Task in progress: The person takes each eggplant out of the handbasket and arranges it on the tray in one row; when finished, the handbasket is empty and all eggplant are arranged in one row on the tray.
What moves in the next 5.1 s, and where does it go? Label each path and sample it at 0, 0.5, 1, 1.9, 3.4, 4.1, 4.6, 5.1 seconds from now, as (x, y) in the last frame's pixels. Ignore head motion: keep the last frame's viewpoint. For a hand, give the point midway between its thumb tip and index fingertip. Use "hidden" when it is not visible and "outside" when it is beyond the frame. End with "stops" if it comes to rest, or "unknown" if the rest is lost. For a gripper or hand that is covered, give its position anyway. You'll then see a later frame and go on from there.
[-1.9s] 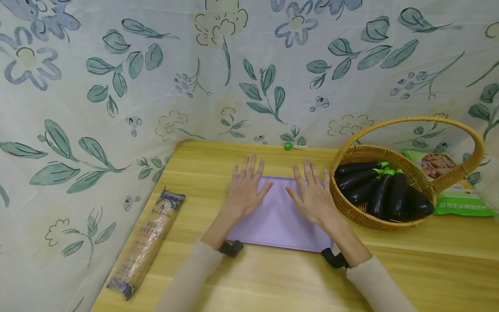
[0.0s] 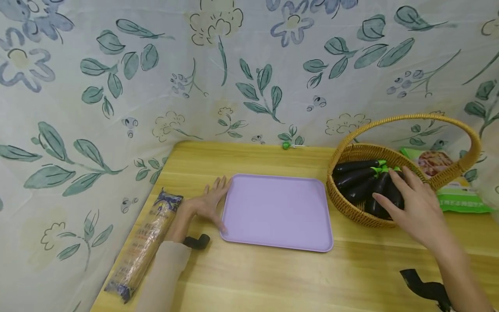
dark purple eggplant: (414, 199) (414, 199) (414, 197) (417, 194) (391, 190) (299, 199) (257, 197) (248, 200)
right hand: (387, 181) (426, 183) (424, 190) (436, 198) (423, 200) (318, 208) (269, 204) (256, 208)

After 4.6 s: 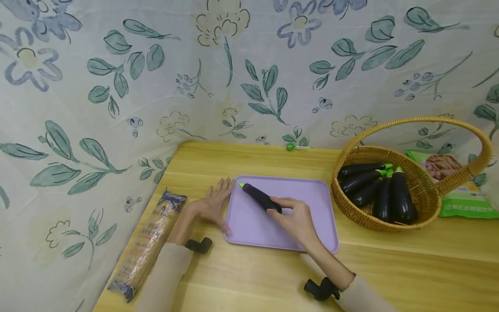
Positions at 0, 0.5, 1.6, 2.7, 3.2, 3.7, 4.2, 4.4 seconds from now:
dark purple eggplant: (260, 198) (251, 202) (239, 206) stops
right hand: (273, 206) (260, 210) (241, 206) (240, 202) (240, 202) (240, 201) (248, 198) (265, 196)

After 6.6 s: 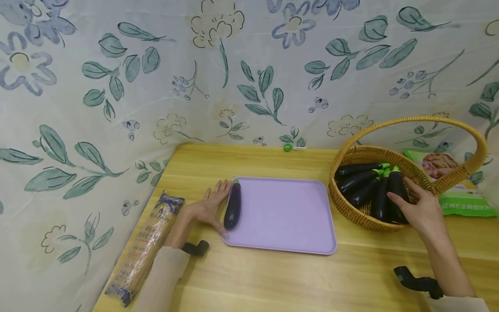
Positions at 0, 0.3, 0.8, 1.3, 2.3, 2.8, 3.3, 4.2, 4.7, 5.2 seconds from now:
dark purple eggplant: (398, 194) (397, 194) (395, 194) (383, 187) (290, 199) (252, 204) stops
right hand: (405, 184) (404, 184) (404, 185) (391, 180) (293, 192) (253, 196) (252, 198) (251, 197) (296, 188) (388, 175)

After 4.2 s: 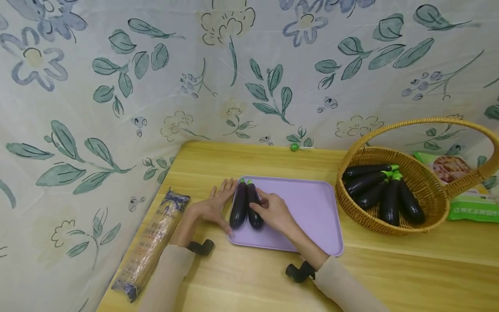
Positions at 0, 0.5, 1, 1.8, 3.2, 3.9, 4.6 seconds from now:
dark purple eggplant: (390, 202) (390, 202) (390, 202) (390, 201) (390, 192) (332, 206) (271, 203)
right hand: (257, 196) (304, 189) (399, 177) (402, 191) (398, 181) (338, 193) (272, 193)

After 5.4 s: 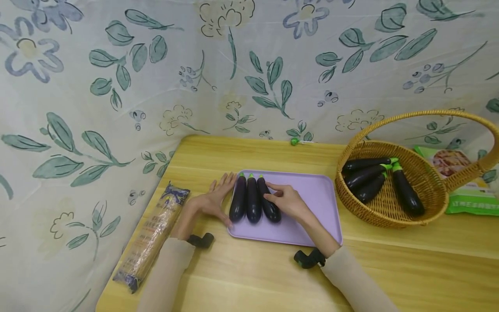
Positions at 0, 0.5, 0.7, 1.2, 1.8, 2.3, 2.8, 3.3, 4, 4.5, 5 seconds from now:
dark purple eggplant: (406, 190) (406, 190) (406, 190) (406, 190) (406, 190) (405, 186) (405, 186) (403, 189) (405, 190) (409, 186) (382, 198)
right hand: (269, 189) (271, 187) (282, 184) (345, 179) (408, 172) (413, 172) (413, 173) (409, 179) (414, 177) (414, 172) (384, 186)

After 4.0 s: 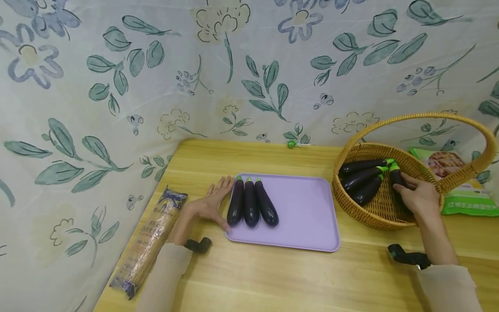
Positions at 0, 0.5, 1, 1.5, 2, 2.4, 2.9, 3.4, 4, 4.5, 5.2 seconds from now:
dark purple eggplant: (401, 190) (404, 186) (378, 198) (316, 202) (290, 199) (282, 201) stops
right hand: (409, 177) (409, 172) (380, 186) (316, 194) (287, 189) (281, 191) (281, 193) (280, 194) (281, 192) (284, 192) (332, 178)

